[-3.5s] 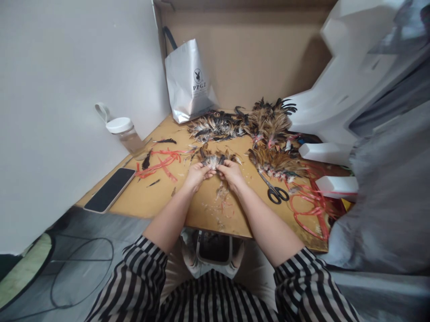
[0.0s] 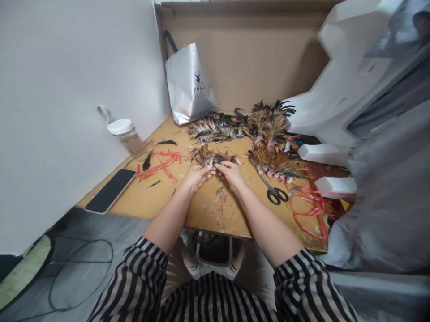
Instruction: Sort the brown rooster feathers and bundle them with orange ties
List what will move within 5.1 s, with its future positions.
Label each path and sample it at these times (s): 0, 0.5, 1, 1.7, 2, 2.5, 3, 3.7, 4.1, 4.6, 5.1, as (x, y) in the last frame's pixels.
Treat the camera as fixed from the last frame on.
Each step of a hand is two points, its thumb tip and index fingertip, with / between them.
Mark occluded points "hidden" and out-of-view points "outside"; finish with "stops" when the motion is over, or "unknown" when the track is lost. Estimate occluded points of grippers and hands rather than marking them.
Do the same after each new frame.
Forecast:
bunch of brown rooster feathers: (207, 159) (208, 160) (209, 159) (217, 161) (217, 161) (220, 160) (214, 158) (212, 158) (208, 158) (209, 158) (197, 153)
left hand: (213, 167)/(214, 167) (215, 168)/(214, 169) (216, 170)/(215, 170) (218, 175)/(218, 178) (218, 176)/(217, 179) (220, 173)/(220, 176) (216, 169)/(215, 172) (215, 169)/(215, 171) (210, 167)/(211, 166) (211, 166)/(212, 167) (201, 160)/(202, 159)
right hand: (216, 164)/(217, 168) (216, 164)/(220, 167) (215, 165)/(218, 168) (212, 170)/(216, 170) (213, 171)/(215, 171) (216, 168)/(217, 167) (215, 165)/(219, 166) (217, 164)/(218, 166) (213, 172)/(212, 165) (215, 169)/(216, 166) (219, 172)/(219, 173)

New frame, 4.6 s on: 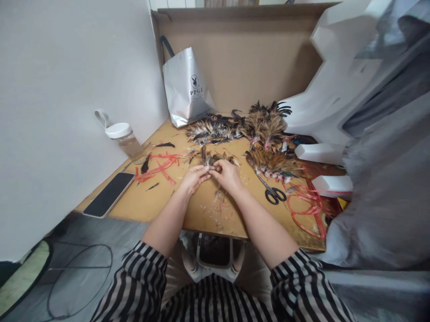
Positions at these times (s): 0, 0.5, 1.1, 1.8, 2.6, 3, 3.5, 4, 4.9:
bunch of brown rooster feathers: (207, 159) (194, 155) (197, 155) (200, 157) (201, 157) (208, 160) (207, 160) (201, 157) (195, 155)
left hand: (209, 168)/(210, 168) (199, 162)/(200, 161) (201, 163)/(202, 163) (204, 166)/(205, 165) (205, 167)/(205, 167) (211, 170)/(212, 170) (212, 171)/(213, 172) (208, 167)/(207, 169) (202, 163)/(202, 164)
right hand: (213, 171)/(214, 167) (217, 173)/(217, 175) (216, 168)/(217, 170) (212, 170)/(213, 172) (212, 176)/(213, 176) (213, 165)/(215, 167) (214, 166)/(213, 167) (216, 165)/(215, 165) (218, 177)/(218, 180)

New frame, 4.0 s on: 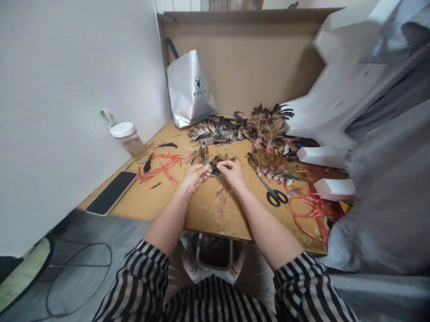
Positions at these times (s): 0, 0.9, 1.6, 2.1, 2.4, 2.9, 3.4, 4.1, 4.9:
brown rooster feather: hidden (212, 176) (208, 181) (206, 183) (213, 167) hidden hidden hidden hidden
right hand: (218, 166)/(217, 166) (220, 178)/(220, 181) (213, 179)/(214, 181) (215, 184)/(214, 187) (217, 167)/(217, 170) (218, 164)/(218, 166) (219, 162)/(218, 166) (216, 165)/(218, 168) (224, 160)/(223, 163)

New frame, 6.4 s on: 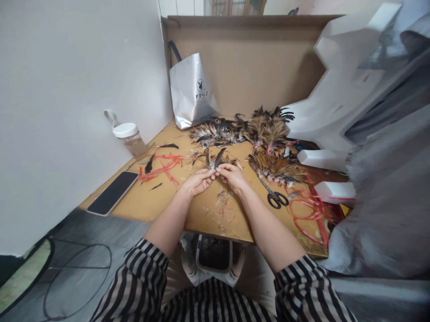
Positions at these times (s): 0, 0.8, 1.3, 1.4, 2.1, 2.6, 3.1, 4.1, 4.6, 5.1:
bunch of brown rooster feathers: (209, 161) (211, 160) (211, 161) (211, 161) (216, 161) (201, 157) (202, 158) (210, 161) stops
left hand: (213, 173)/(215, 171) (215, 169)/(214, 171) (214, 170)/(216, 171) (214, 171)/(216, 172) (218, 173)/(217, 176) (209, 165)/(208, 168) (209, 166)/(208, 169) (215, 172)/(215, 173) stops
right hand: (217, 169)/(218, 169) (219, 165)/(221, 171) (221, 165)/(225, 170) (220, 165)/(223, 170) (218, 168)/(219, 172) (227, 174)/(224, 175) (223, 172)/(223, 173) (217, 168)/(216, 169) (216, 169)/(216, 167) (216, 168)/(221, 172)

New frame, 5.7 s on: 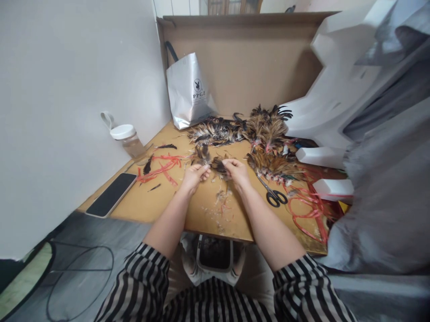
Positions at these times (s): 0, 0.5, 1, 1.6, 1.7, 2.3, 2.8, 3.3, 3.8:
bunch of brown rooster feathers: (202, 157) (198, 156) (201, 158) (200, 157) (202, 158) (208, 160) stops
right hand: (223, 161)/(223, 163) (217, 179)/(216, 177) (222, 163)/(221, 162) (216, 167)/(218, 169) (219, 164)/(221, 166) (214, 169)/(213, 170) (213, 172)/(214, 172) (214, 170)/(216, 172) (215, 169)/(215, 170)

